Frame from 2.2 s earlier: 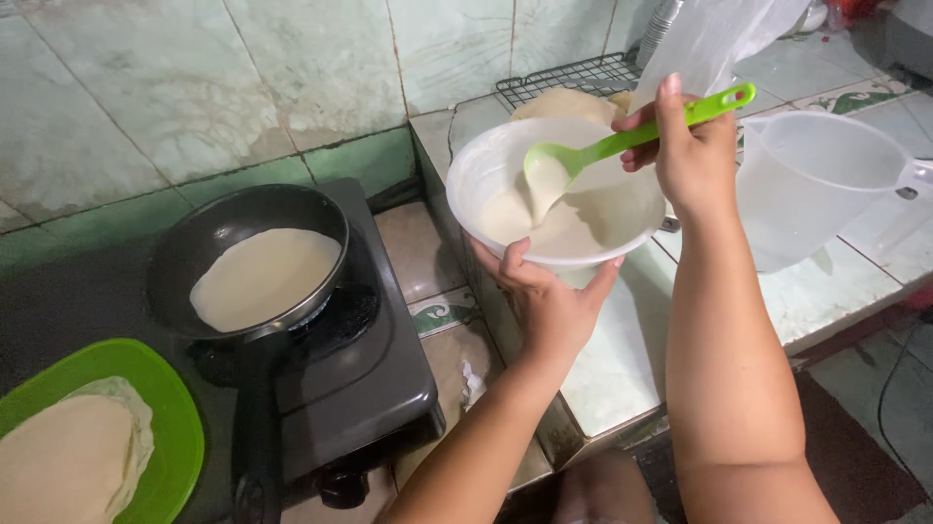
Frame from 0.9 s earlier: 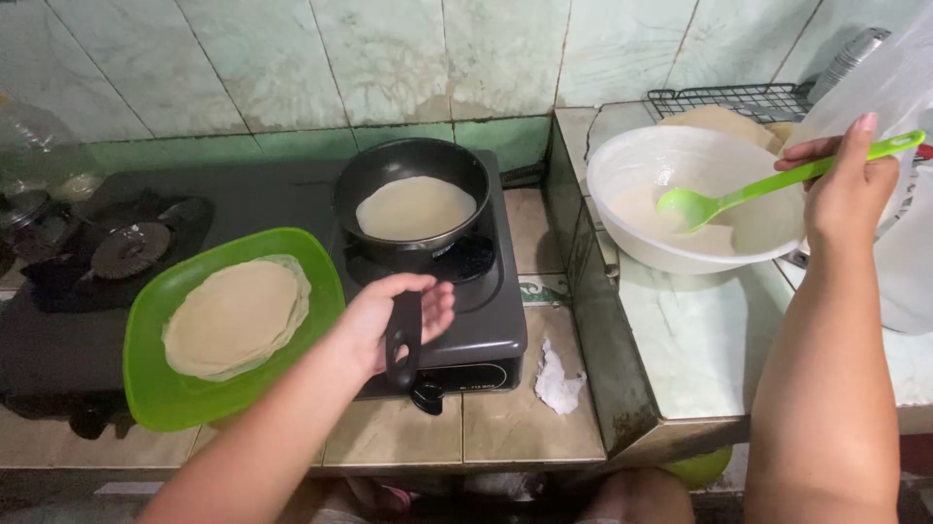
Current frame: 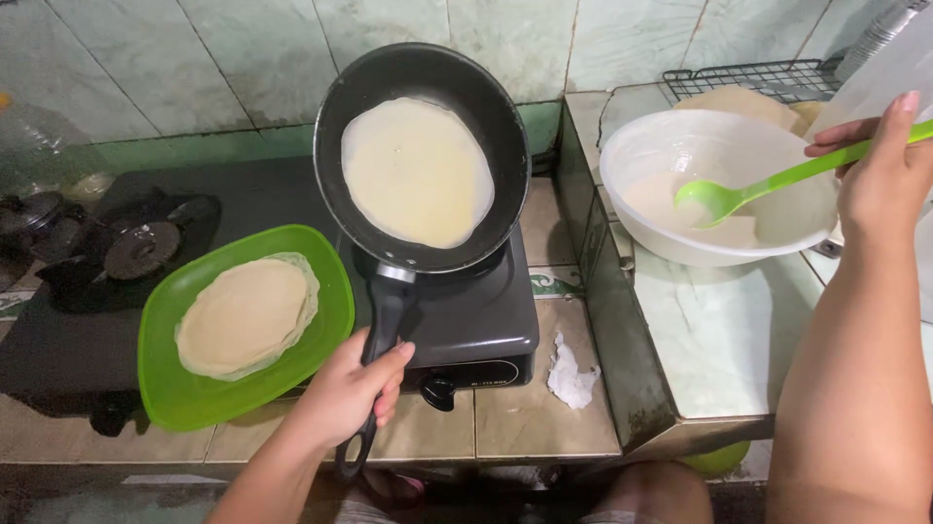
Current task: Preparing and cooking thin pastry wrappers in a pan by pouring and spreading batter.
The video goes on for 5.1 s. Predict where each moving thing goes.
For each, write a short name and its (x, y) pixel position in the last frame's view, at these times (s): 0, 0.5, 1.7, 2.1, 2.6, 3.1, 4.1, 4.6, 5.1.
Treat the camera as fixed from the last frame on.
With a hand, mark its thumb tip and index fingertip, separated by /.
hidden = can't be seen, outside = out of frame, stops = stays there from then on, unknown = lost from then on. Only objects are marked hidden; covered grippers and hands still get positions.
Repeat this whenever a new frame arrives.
black frying pan: (421, 160) (403, 169) (419, 183) stops
green plastic ladle: (780, 180) (776, 183) (781, 183) (779, 184) (775, 183) (774, 185) (776, 185) (770, 190) (759, 189)
thin round pastry wrapper: (417, 172) (402, 180) (424, 197) stops
left hand: (408, 348)/(392, 366) (394, 363)/(386, 374) (395, 288)/(380, 301) (397, 286)/(386, 298) (391, 275)/(394, 286) (396, 273)/(401, 285) (398, 277)/(403, 286) (457, 365)/(455, 352) (516, 374)/(505, 351)
right hand: (912, 111)/(837, 150) (912, 116)/(832, 154) (907, 113)/(825, 157) (908, 113)/(829, 156) (906, 115)/(825, 157) (908, 115)/(828, 159) (911, 116)/(828, 159) (877, 128)/(847, 160) (875, 125)/(861, 160)

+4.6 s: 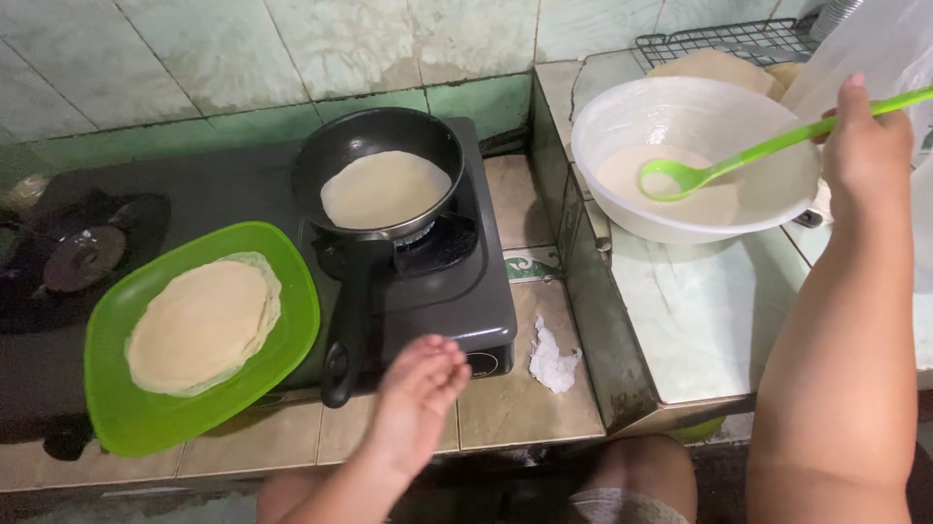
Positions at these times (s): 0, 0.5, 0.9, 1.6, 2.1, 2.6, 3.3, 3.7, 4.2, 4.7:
green plastic ladle: (751, 154) (740, 154) (731, 152) (722, 149) (722, 156) (705, 159) stops
left hand: (439, 359)/(437, 345) (498, 367)/(485, 344) (496, 372)/(481, 351) (450, 388)/(449, 374) (524, 364)/(527, 353) (493, 356)/(515, 312) (490, 366)/(517, 323) (492, 363)/(517, 321) (486, 361)/(513, 318) (481, 355)/(510, 309)
right hand: (859, 83)/(828, 118) (858, 79)/(843, 117) (857, 81)/(820, 141) (866, 74)/(833, 141) (886, 82)/(887, 101) (773, 97)/(774, 113) (493, 315)/(510, 313) (499, 309)/(513, 313) (517, 292)/(516, 308) (517, 288)/(511, 307)

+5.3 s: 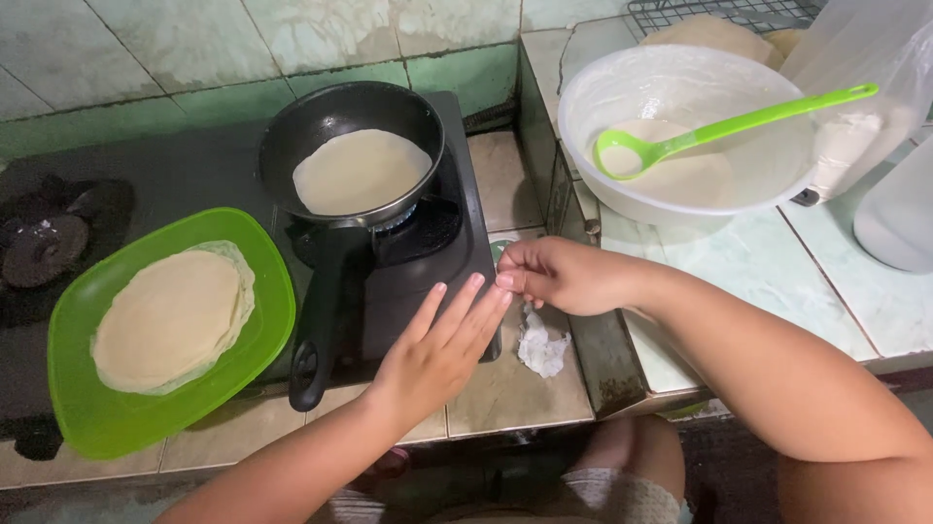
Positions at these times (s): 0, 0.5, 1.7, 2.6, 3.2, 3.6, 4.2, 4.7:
left hand: (471, 341)/(501, 294) (466, 341)/(492, 289) (476, 335)/(503, 290) (481, 358)/(508, 319) (493, 367)/(517, 330) (495, 368)/(521, 334) (475, 359)/(497, 319) (418, 378)/(433, 379)
right hand: (498, 281)/(510, 296) (503, 285)/(503, 304) (510, 283)/(508, 302) (509, 288)/(518, 307) (505, 318)/(519, 323) (515, 319)/(527, 325) (525, 324)/(530, 330) (569, 385)/(574, 369)

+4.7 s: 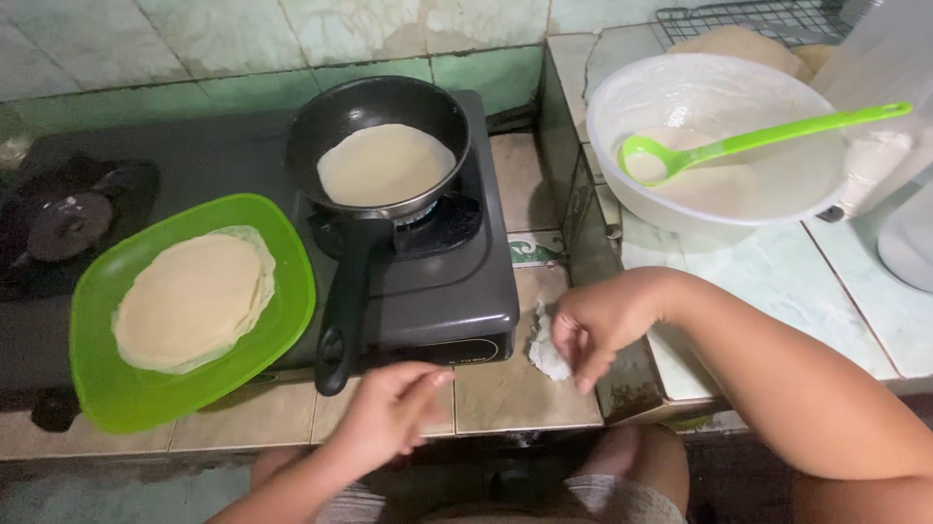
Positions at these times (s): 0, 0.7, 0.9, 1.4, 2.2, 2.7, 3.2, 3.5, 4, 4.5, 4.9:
black frying pan: (379, 148) (379, 148) (379, 145) (373, 145) (22, 223) (192, 261) (95, 241) (87, 193) (431, 115) (537, 85) (516, 123)
thin round pastry wrapper: (385, 164) (385, 164) (385, 162) (378, 164) (42, 239) (169, 247) (262, 253) stops
left hand: (430, 376)/(445, 378) (326, 235)/(403, 264) (372, 265)/(388, 256) (347, 305)/(348, 316) (142, 427)/(134, 443) (155, 444)/(123, 443) (106, 442)/(67, 447) (123, 436)/(70, 426) (395, 358)/(392, 338) (487, 320)/(486, 322) (468, 318)/(471, 320)
right hand: (582, 391)/(588, 376) (561, 361)/(562, 353) (557, 356)/(569, 351) (559, 350)/(580, 346) (548, 340)/(566, 343) (551, 333)/(569, 339) (552, 333)/(570, 339) (550, 323)/(562, 331) (764, 128)/(742, 118) outside (813, 89)/(896, 56)

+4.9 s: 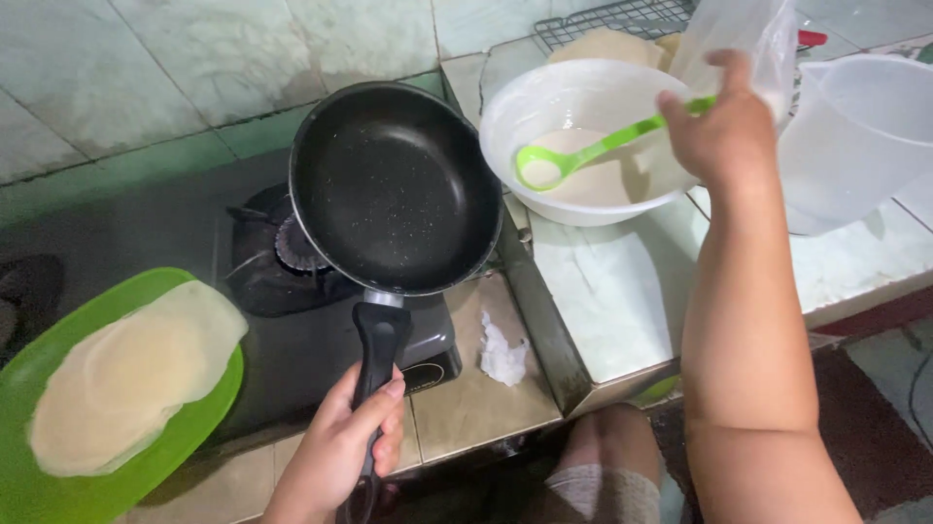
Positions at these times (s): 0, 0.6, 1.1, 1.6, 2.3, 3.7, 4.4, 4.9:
black frying pan: (395, 189) (393, 194) (396, 194) (392, 204) (386, 220) (390, 237) (384, 238) (364, 231)
green plastic ladle: (612, 141) (661, 98) (664, 107) (651, 127) (659, 109) (681, 71) (560, 66) (418, 126)
left hand: (394, 385)/(400, 384) (398, 369)/(403, 374) (398, 370)/(404, 373) (387, 378)/(395, 385) (371, 407)/(380, 407) (360, 393)/(361, 400) (363, 386)/(347, 410) (339, 392)/(345, 402)
right hand: (666, 101)/(726, 64) (707, 58)/outside (736, 53)/(757, 25) (724, 59)/(745, 38) (757, 42)/(783, 25) (807, 9)/outside outside (448, 70)/(462, 41)

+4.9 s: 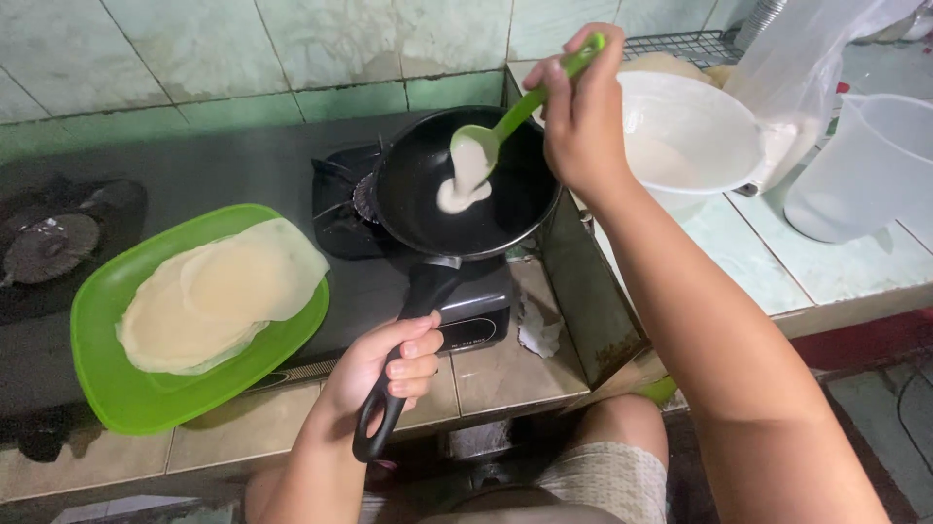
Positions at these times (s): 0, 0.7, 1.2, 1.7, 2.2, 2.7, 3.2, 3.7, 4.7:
black frying pan: (466, 185) (428, 163) (426, 167) (414, 166) (410, 162) (411, 142) (400, 102) (395, 126) (352, 162)
green plastic ladle: (525, 106) (512, 112) (517, 116) (476, 121) (460, 108) (441, 77) (431, 48) (483, 51) (723, 97)
left hand: (421, 319)/(427, 327) (388, 293)/(370, 306) (397, 265)/(383, 280) (388, 273)/(396, 281) (390, 278)/(400, 280) (395, 293)/(407, 289) (392, 304)/(402, 294) (366, 284)/(364, 287) (343, 278)/(329, 301)
right hand: (560, 65)/(580, 44) (557, 63)/(580, 43) (547, 80)/(568, 63) (492, 123)/(502, 97) (471, 119)/(481, 93) (451, 85)/(463, 66) (458, 56)/(483, 42) (517, 24)/(552, 16) (861, 79)/(834, 81)

